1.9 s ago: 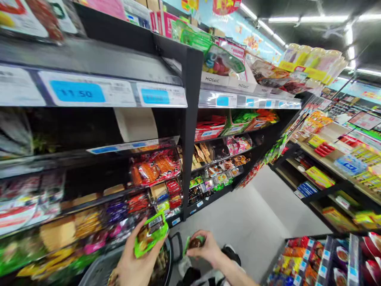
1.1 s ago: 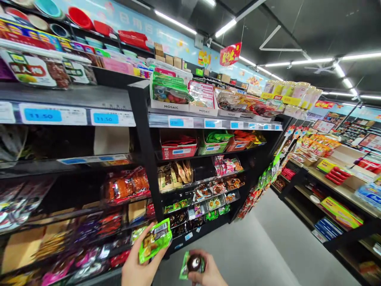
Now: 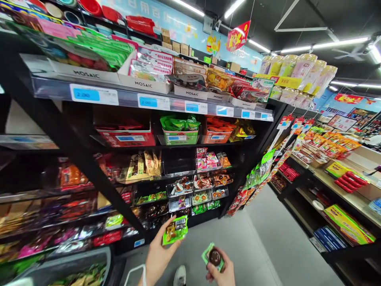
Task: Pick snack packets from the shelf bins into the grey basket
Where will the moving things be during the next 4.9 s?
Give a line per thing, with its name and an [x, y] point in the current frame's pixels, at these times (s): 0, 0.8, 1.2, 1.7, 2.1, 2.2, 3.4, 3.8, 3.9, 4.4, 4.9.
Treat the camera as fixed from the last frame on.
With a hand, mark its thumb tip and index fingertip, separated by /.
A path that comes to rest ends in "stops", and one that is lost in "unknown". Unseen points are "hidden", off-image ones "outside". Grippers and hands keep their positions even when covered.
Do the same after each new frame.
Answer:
bright green snack packet: [176, 230] [150, 210] [142, 208] [155, 201] [151, 203] [149, 205] [152, 200] hidden hidden hidden hidden
green packet with a brown egg: [213, 257] [201, 226] [195, 217] [202, 221] [198, 218] [198, 218] [199, 225] [203, 226] [204, 226] [188, 226] [185, 227]
left hand: [183, 235]/[176, 217] [158, 209]/[149, 200] [146, 207]/[140, 199] [159, 205]/[153, 195] [158, 206]/[149, 195] [156, 208]/[141, 196] [155, 194]/[150, 194] unknown
right hand: [208, 262]/[211, 248] [196, 228]/[200, 220] [190, 219]/[196, 211] [196, 223]/[203, 216] [193, 220]/[200, 213] [191, 220]/[198, 213] [193, 228]/[199, 221] [198, 228]/[203, 223] [198, 228]/[203, 224] [182, 229]/[188, 222] [181, 234]/[186, 222]

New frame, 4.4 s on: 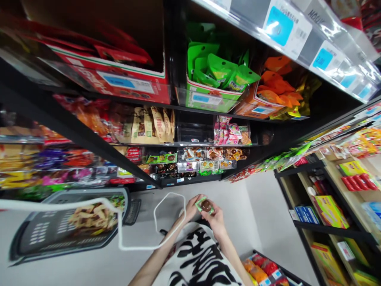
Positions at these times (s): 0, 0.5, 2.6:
green packet with a brown egg: [205, 206] [203, 208] [198, 211]
left hand: [202, 195]/[204, 198] [199, 205]/[201, 199] [195, 208]/[193, 210]

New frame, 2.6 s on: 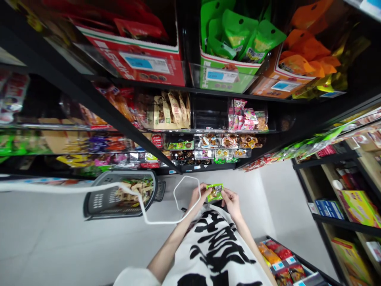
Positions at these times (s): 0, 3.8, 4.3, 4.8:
left hand: [212, 189]/[210, 191] [153, 245]/[155, 232] [128, 245]/[129, 229] [57, 209]/[71, 198]
right hand: [222, 191]/[219, 190] [179, 185]/[182, 184] [157, 196]/[159, 195] [121, 183]/[124, 183]

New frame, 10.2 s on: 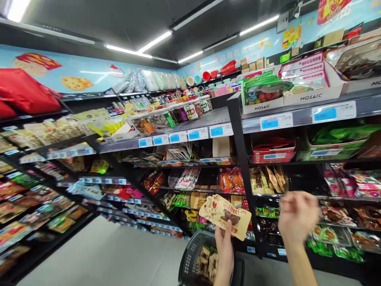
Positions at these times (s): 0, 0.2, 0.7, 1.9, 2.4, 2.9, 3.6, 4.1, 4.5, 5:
long beige snack packet: [226, 216] [229, 207] [247, 198] [244, 199] [236, 200] [230, 200] [237, 217] [241, 221] [239, 211] [243, 208]
left hand: [228, 220]/[222, 211] [234, 210]/[225, 201] [235, 210]/[229, 202] [233, 211]/[228, 213] [222, 209]/[215, 213] [227, 207]/[219, 201] [226, 214]/[221, 208] [232, 219]/[229, 214] [235, 221]/[231, 215] [238, 217]/[232, 212]
right hand: [289, 190]/[281, 189] [259, 193]/[250, 197] [268, 192]/[259, 193] [261, 192]/[255, 190] [243, 206]/[245, 196] [244, 199]/[240, 190] [248, 210]/[244, 212] [245, 237]/[243, 235] [243, 226]/[243, 227] [247, 223]/[249, 225]

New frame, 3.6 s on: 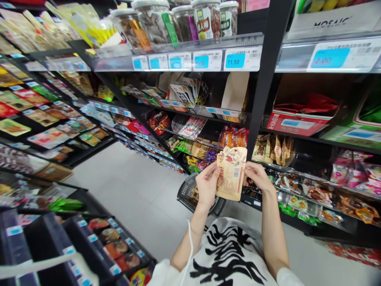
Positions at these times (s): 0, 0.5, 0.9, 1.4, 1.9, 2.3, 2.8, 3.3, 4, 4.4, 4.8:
long beige snack packet: [231, 173] [233, 177] [234, 169] [238, 168] [240, 167] [225, 164] [222, 161] [225, 160] stops
left hand: [220, 168]/[218, 162] [226, 174]/[224, 168] [228, 176]/[225, 170] [232, 174]/[227, 168] [228, 170]/[220, 166] [213, 161]/[211, 159] [205, 162]/[205, 159] [216, 163]/[211, 156] stops
right hand: [244, 170]/[239, 172] [233, 190]/[232, 188] [234, 182]/[233, 183] [238, 181]/[239, 183] [237, 178]/[236, 180] [222, 172]/[222, 180] [218, 169]/[218, 176] [221, 168]/[220, 176] stops

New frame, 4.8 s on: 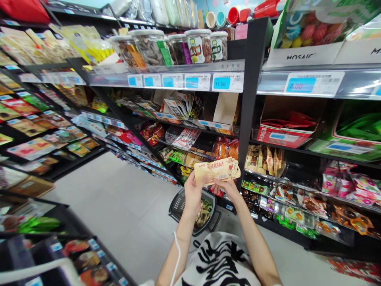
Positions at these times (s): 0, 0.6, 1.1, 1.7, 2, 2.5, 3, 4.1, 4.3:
left hand: [208, 175]/[203, 168] [208, 174]/[204, 167] [210, 173]/[205, 166] [206, 175]/[202, 167] [209, 174]/[205, 167] [204, 176]/[201, 168] [201, 177]/[198, 169] [207, 178]/[197, 166] [213, 186]/[208, 169]

